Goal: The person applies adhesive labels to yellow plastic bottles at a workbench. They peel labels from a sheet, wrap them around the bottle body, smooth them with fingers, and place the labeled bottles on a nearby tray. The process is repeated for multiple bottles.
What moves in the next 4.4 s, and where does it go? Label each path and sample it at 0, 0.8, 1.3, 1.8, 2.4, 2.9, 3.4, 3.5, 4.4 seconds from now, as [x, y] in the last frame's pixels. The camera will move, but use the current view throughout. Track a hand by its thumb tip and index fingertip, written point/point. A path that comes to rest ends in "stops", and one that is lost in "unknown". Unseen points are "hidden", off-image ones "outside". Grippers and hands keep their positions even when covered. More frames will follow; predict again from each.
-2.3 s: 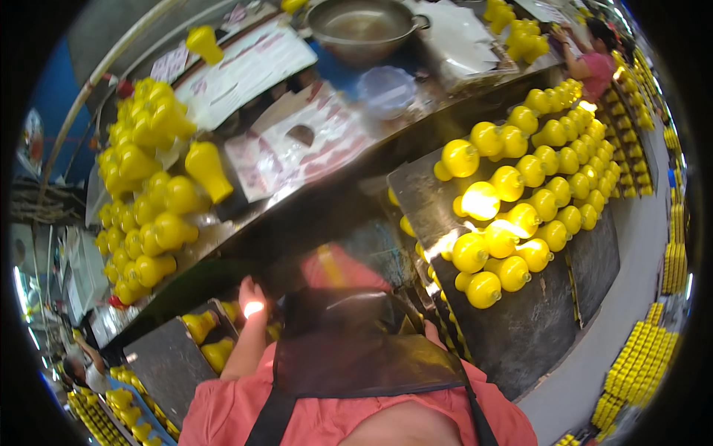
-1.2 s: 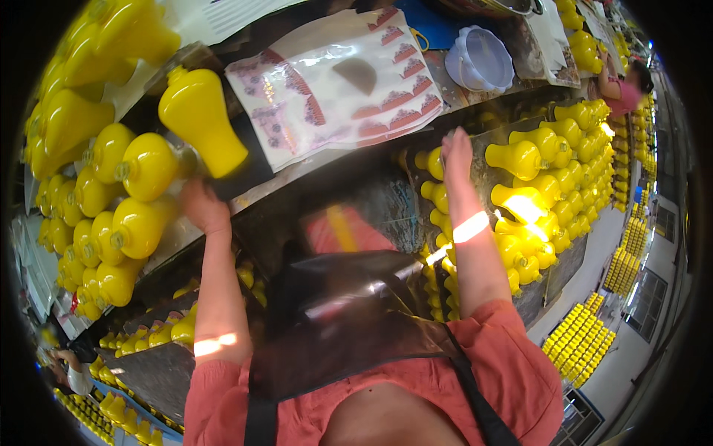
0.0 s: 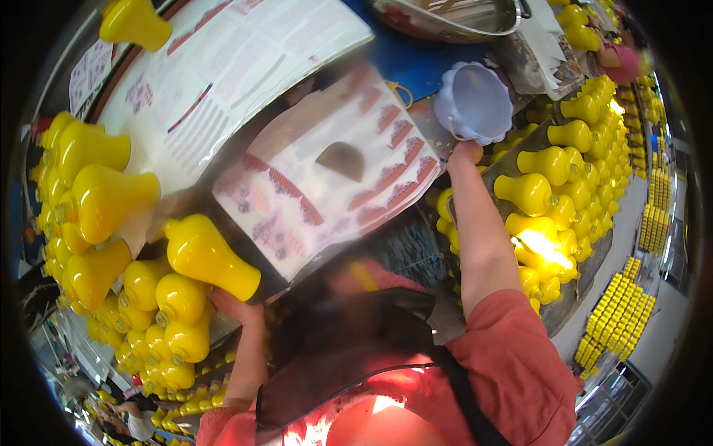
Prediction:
left hand: [245, 280]/[226, 276] [248, 275]/[238, 269] [264, 278]/[244, 266] [262, 273]/[241, 264] [242, 286]/[221, 279] [242, 299]/[220, 294] [248, 292]/[226, 286] [249, 283]/[227, 278] [225, 277]/[220, 267]
right hand: [469, 131]/[460, 135] [463, 136]/[462, 139] [475, 145]/[477, 148] [477, 146]/[479, 149] [422, 259]/[433, 257] [430, 269]/[436, 254] [407, 261]/[409, 252] [409, 249]/[410, 243] [362, 174]/[365, 165]

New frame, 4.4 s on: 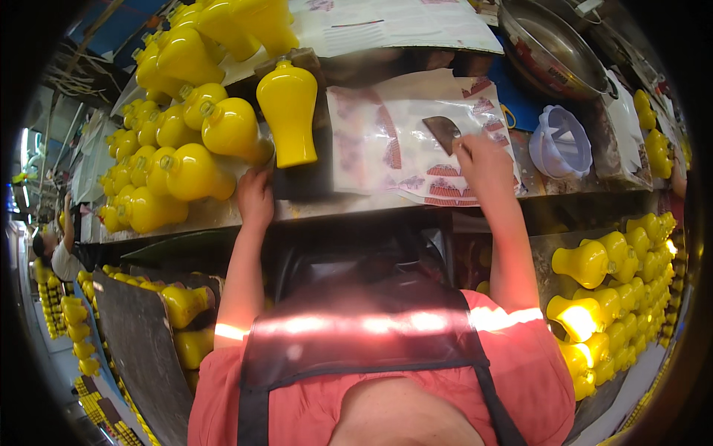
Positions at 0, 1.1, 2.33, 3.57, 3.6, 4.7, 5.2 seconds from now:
yellow vase-shaped bottle: [289, 111] [289, 111] [293, 109] [294, 103] [294, 103] [296, 112] [273, 110]
brown rounded scraper: [441, 132] [439, 113] [355, 178] hidden hidden hidden [333, 146]
left hand: [265, 184]/[269, 171] [262, 188]/[266, 176] [281, 164]/[269, 132] [284, 131]/[267, 101] [287, 131]/[269, 101] [295, 140]/[292, 118] [314, 142]/[300, 114]
right hand: [456, 148]/[460, 145] [444, 104]/[437, 92] [314, 142]/[334, 108] [298, 142]/[321, 110] [298, 141]/[321, 111] [308, 150]/[329, 115] [292, 102]/[297, 92]

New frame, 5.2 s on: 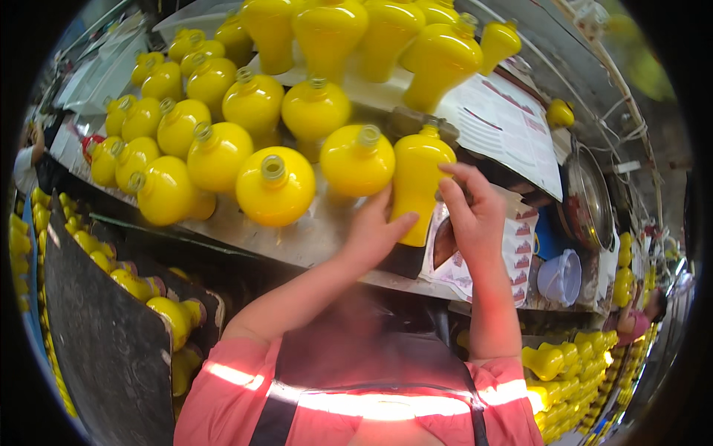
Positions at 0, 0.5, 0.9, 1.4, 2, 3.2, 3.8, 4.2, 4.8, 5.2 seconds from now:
yellow vase-shaped bottle: [420, 181] [431, 168] [405, 196] [407, 181] [400, 184] [412, 182] stops
yellow vase-shaped bottle: [358, 161] [346, 162] [439, 116] [550, 99] [548, 109] [558, 135] stops
brown rounded scraper: [444, 240] [462, 213] [482, 181] [580, 113] [575, 110] [433, 259] [409, 263] [406, 265] [402, 268] [405, 273]
left hand: [411, 216]/[403, 176] [407, 210]/[398, 185] [401, 210]/[389, 171] [397, 215]/[386, 176] [386, 221]/[375, 180] [396, 172]/[382, 144] [406, 192]/[394, 159] [396, 201]/[380, 153] [409, 200]/[400, 166] [397, 209]/[381, 159]
right hand: [441, 185]/[440, 171] [347, 148]/[369, 135] [478, 91]/[491, 80] [583, 68]/[586, 79] [573, 81]/[579, 92] [428, 207]/[447, 171] [411, 218]/[423, 192] [401, 229]/[424, 200] [409, 228]/[427, 203] [411, 234]/[425, 209]

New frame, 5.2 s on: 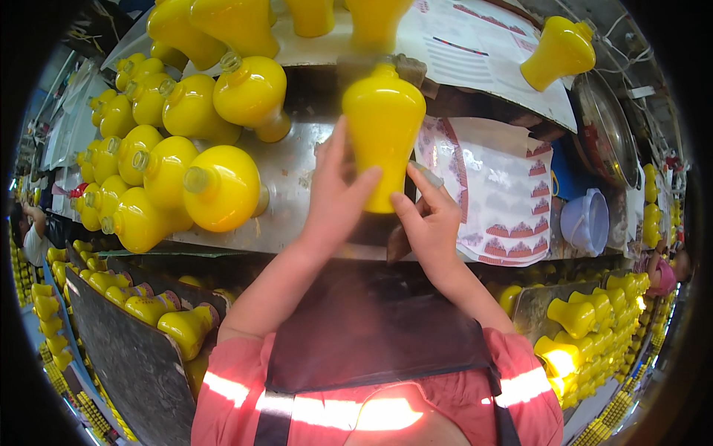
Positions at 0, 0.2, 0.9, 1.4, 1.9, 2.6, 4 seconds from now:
brown rounded scraper: [398, 244] [400, 245] [408, 248] [460, 260] [465, 269] hidden [473, 240]
red patterned label strip: [458, 165] [458, 165] [458, 165] [458, 165] [458, 165] [459, 203] [386, 192]
small grey cloth: [430, 177] [431, 179] [433, 181] [480, 211] hidden hidden hidden
left hand: [373, 173]/[343, 121] [377, 170]/[347, 119] [386, 176]/[348, 124] [389, 165]/[337, 102] [396, 167]/[337, 95] [435, 248]/[450, 245] [336, 185]/[334, 183]
right hand: [397, 199]/[409, 166] [393, 201]/[409, 167] [404, 203]/[411, 174] [466, 223]/[464, 210] [469, 232]/[466, 213] [453, 265]/[456, 242] [427, 208]/[435, 209]

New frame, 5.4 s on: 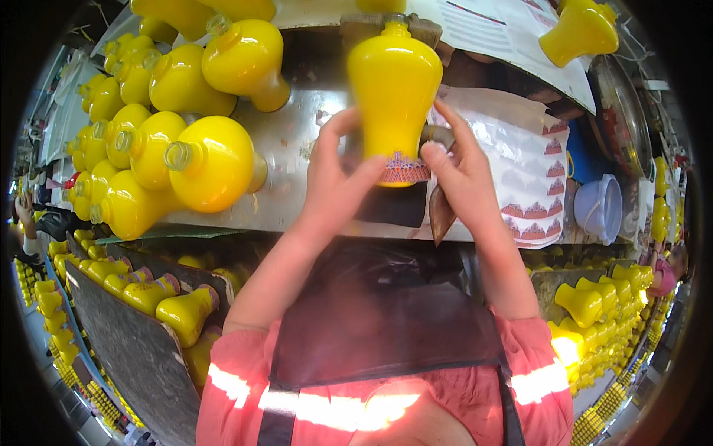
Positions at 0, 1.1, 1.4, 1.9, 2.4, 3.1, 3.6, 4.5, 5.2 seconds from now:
brown rounded scraper: [440, 214] [431, 223] [428, 224] [412, 256] [403, 257] [402, 255] [406, 256] [432, 145] [439, 154]
left hand: [383, 162]/[354, 114] [389, 176]/[356, 122] [389, 172]/[356, 122] [374, 162]/[357, 120] [379, 164]/[357, 117] [377, 169]/[354, 123] [381, 169]/[359, 121] [369, 155]/[357, 116] [374, 160]/[358, 117]
right hand: [417, 152]/[434, 105] [408, 176]/[433, 117] [407, 173]/[434, 113] [415, 203]/[420, 160] [408, 206]/[423, 155] [408, 210]/[420, 162] [412, 211]/[422, 164] [443, 161]/[441, 144] [440, 154]/[451, 132]

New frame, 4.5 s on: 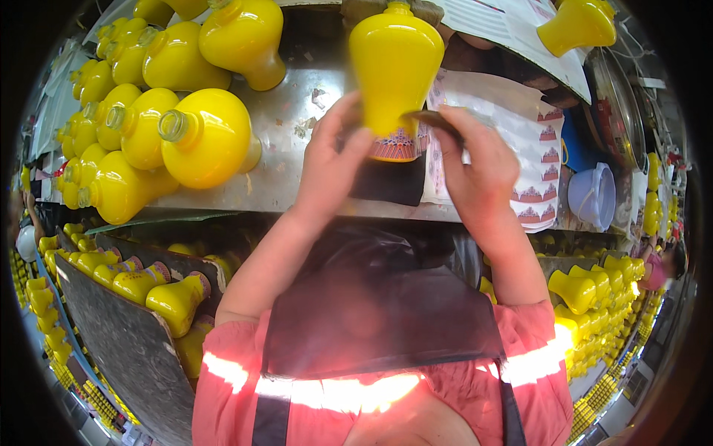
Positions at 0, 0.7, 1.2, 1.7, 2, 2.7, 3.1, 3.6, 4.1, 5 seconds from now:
brown rounded scraper: [432, 123] [437, 134] [423, 192] [406, 248] [406, 247] [404, 245] [415, 242] [428, 201] [421, 203] [431, 205]
small grey cloth: hidden hidden [402, 164] [412, 192] [405, 194] [401, 192] [416, 183] hidden hidden hidden
left hand: [367, 133]/[354, 95] [372, 138]/[356, 95] [348, 133]/[353, 94] [366, 172]/[364, 133] [373, 175]/[362, 131] [370, 180]/[358, 135] [371, 182]/[357, 134] [387, 143]/[358, 89] [378, 143]/[357, 94] [381, 142]/[355, 88]
right hand: [443, 140]/[442, 121] [438, 133]/[450, 112] [389, 193]/[371, 175] [413, 197]/[425, 141] [409, 194]/[424, 135] [406, 197]/[420, 133] [408, 187]/[422, 136] [400, 147]/[407, 118] stops

